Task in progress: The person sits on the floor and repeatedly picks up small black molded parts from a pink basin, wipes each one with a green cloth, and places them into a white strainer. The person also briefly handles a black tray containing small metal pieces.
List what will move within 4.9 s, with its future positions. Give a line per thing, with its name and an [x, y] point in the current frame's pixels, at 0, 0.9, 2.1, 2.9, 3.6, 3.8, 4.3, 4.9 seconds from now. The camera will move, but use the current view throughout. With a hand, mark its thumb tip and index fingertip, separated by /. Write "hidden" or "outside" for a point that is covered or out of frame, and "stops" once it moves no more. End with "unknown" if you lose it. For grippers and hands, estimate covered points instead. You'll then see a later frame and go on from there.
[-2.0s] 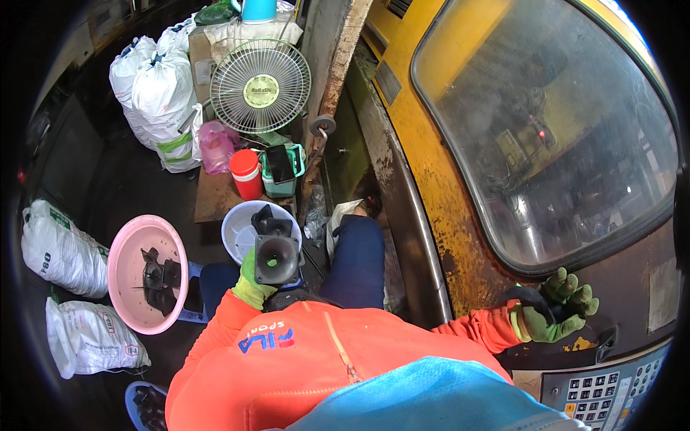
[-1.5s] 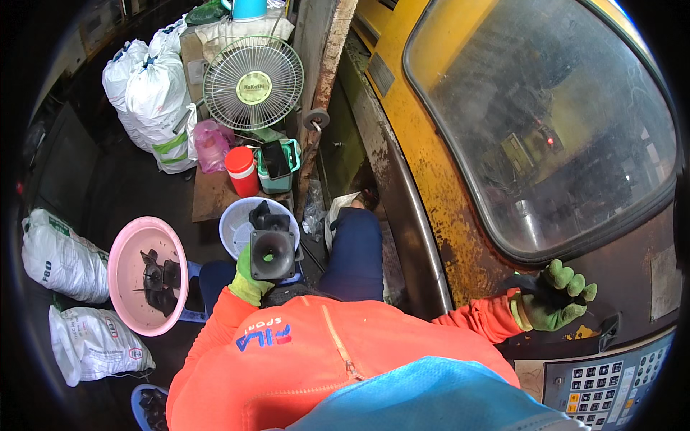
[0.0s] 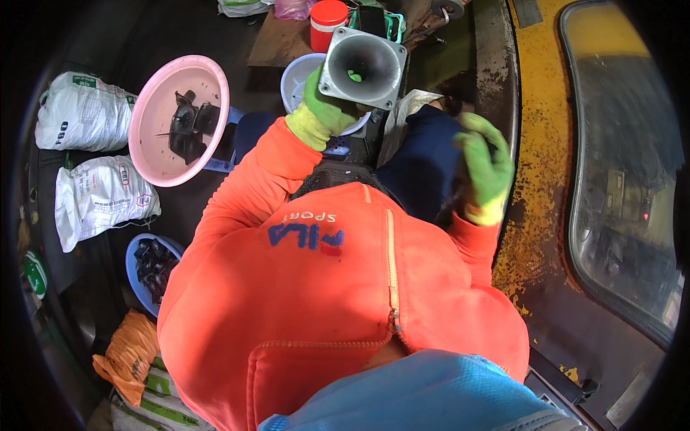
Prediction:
black plastic horn with square flange: [362, 69] [378, 95] [375, 129] [390, 147] [398, 120] [388, 129] [373, 168] [349, 93]
small black-handled trimming knife: [457, 162] [412, 136] hidden hidden hidden hidden hidden hidden
left hand: [375, 93]/[371, 63] [397, 109]/[387, 71] [360, 160]/[410, 128] [393, 168]/[416, 135] [410, 138]/[417, 96] [398, 147]/[412, 110] [371, 186]/[404, 160] [337, 68]/[362, 56]
right hand: [466, 139]/[469, 119] [411, 109]/[391, 106] [342, 159]/[354, 93] [363, 180]/[358, 132] [359, 128]/[373, 87] [355, 158]/[363, 102] [358, 153]/[344, 115] [383, 86]/[373, 81]

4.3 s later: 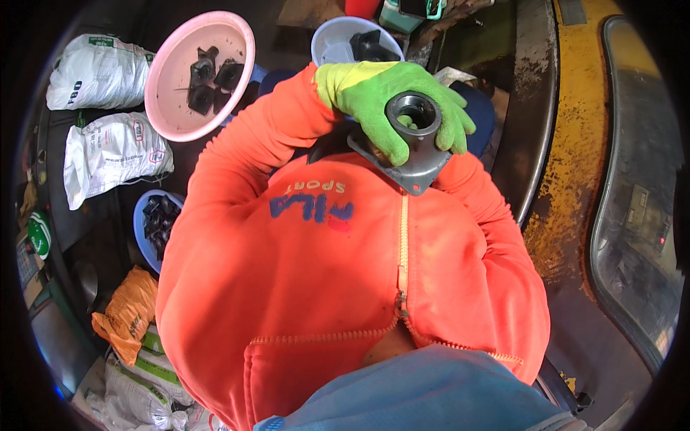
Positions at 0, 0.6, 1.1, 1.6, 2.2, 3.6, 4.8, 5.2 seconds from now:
black plastic horn with square flange: [410, 135] [388, 56] [370, 57] [372, 47] [381, 38] [374, 52] [383, 50] [345, 28]
small black-handled trimming knife: hidden hidden [423, 61] [418, 69] [416, 73] [423, 62] [411, 85] [421, 69]
left hand: [406, 155]/[444, 132] [378, 27]/[404, 22] [362, 31]/[391, 25] [361, 41]/[389, 12] [391, 77]/outside [363, 40]/[399, 14] [396, 93]/[382, 8] [362, 56]/outside
right hand: [393, 119]/[380, 78] [423, 55]/[413, 49] [424, 71]/[421, 54] [414, 79]/[411, 60] [411, 83]/[399, 69] [425, 70]/[420, 48] [414, 89]/[392, 91] [431, 48]/[400, 59]

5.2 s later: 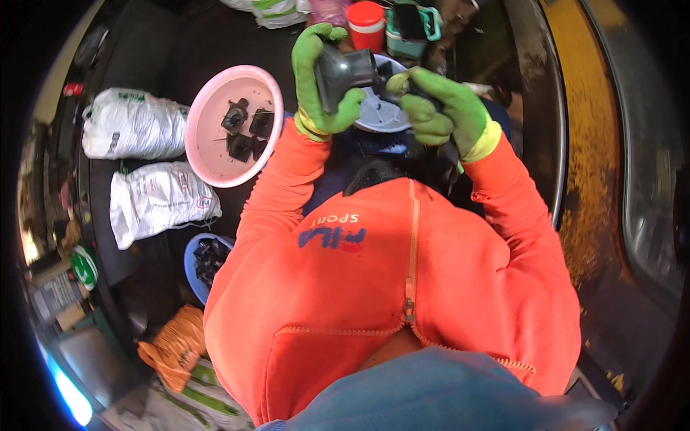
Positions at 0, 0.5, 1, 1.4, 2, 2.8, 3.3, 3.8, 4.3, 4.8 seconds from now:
black plastic horn with square flange: [343, 72] [270, 126] hidden hidden hidden hidden hidden hidden hidden hidden
black plastic horn with square flange: hidden [391, 95] [391, 95] [391, 95] [395, 96] [413, 74] [409, 71] [419, 95] [414, 124] [425, 89]
small black-handled trimming knife: [420, 93] [399, 83] [421, 71] [435, 62] [443, 73] [439, 92] hidden hidden hidden hidden
left hand: [365, 93]/[316, 36] [246, 136]/[251, 120] [220, 260]/[215, 262] [262, 147]/[257, 135] [396, 93]/[394, 87] [412, 96]/[398, 60] [429, 86]/[412, 48] [431, 109]/[431, 76] [404, 142]/[436, 121] [440, 102]/[432, 69]
right hand: [424, 71]/[400, 88] [391, 90]/[401, 81] [410, 66]/[407, 61] [431, 48]/[425, 47] [439, 56]/[435, 58] [430, 60]/[410, 50] [412, 74]/[404, 55] [395, 108]/[388, 74] [391, 129]/[389, 91] [410, 85]/[397, 67]

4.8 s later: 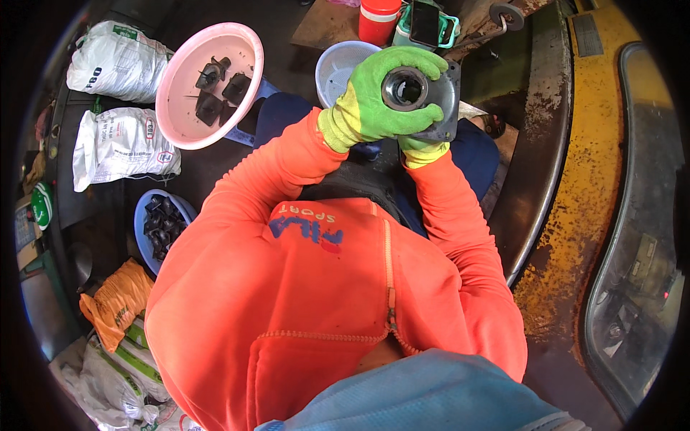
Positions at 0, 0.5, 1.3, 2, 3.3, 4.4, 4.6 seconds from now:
black plastic horn with square flange: [418, 97] [408, 122] [424, 98] [409, 114] [427, 107] [421, 113] [407, 133]
left hand: [431, 117]/[434, 78] [407, 146]/[428, 119] [437, 121]/[436, 77] [415, 136]/[437, 104] [434, 124]/[443, 83] [430, 131]/[436, 93] [409, 157]/[433, 125]
right hand: [402, 88]/[394, 64] [381, 146]/[378, 104] [410, 87]/[410, 64] [380, 141]/[381, 96] [397, 103]/[402, 71] [387, 109]/[399, 73] [382, 152]/[378, 107]

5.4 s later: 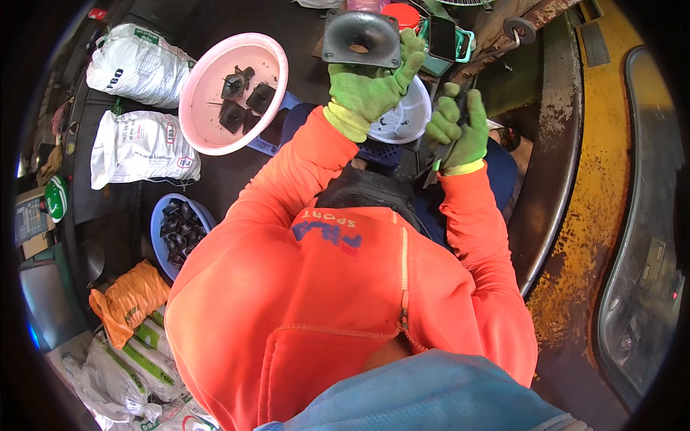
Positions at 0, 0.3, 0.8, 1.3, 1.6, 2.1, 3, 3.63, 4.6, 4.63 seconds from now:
black plastic horn with square flange: [361, 40] [372, 52] [434, 98] [382, 101] [379, 103] [383, 89] [393, 76] [387, 120] [386, 91] [388, 90]
small black-handled trimming knife: [461, 106] [471, 106] [451, 137] [428, 100] [419, 106] [418, 104] [445, 110] [415, 118] [418, 108] [418, 109]
left hand: [356, 35]/[399, 30] [358, 40]/[401, 36] [396, 71]/[411, 60] [371, 68]/[402, 69] [372, 75]/[402, 70] [371, 76]/[393, 48] [395, 104]/[388, 35] [381, 85]/[414, 100] [373, 82]/[406, 49] [374, 81]/[409, 45]
right hand: [475, 93]/[450, 91] [485, 93]/[460, 85] [453, 95]/[442, 80] [433, 107]/[429, 90] [421, 113]/[416, 94] [416, 113]/[413, 96] [447, 90]/[417, 94] [417, 122]/[414, 99] stops

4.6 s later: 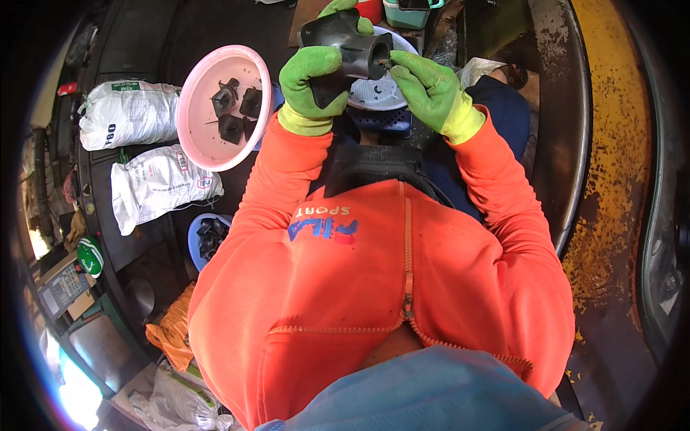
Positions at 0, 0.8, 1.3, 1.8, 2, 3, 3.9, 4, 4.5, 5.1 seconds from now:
black plastic horn with square flange: [346, 56] [349, 44] [316, 33] [263, 95] [266, 202] hidden hidden hidden hidden hidden
black plastic horn with square flange: [381, 44] [381, 44] [381, 44] [381, 44] [381, 44] [384, 44] [399, 44] [394, 41] [426, 55] [412, 87]
small black-handled trimming knife: [392, 65] [390, 62] [440, 28] [401, 69] [403, 49] [473, 44] [447, 48] [440, 62] hidden hidden
left hand: [324, 53]/[354, 4] [357, 76]/outside [316, 47]/outside [242, 102]/[248, 85] [273, 203]/[266, 201] [385, 49]/[380, 47] [409, 50]/[390, 13] [402, 47]/[384, 11] [437, 64]/[415, 25] [415, 107]/[438, 77]
right hand: [391, 75]/[386, 56] [387, 71]/[373, 64] [442, 13]/[408, 14] [393, 70]/[386, 60] [392, 39]/[384, 39] [474, 35]/[466, 33] [443, 27]/[414, 23] [434, 35]/[415, 31] [426, 39]/[405, 27] [389, 108]/[387, 75]

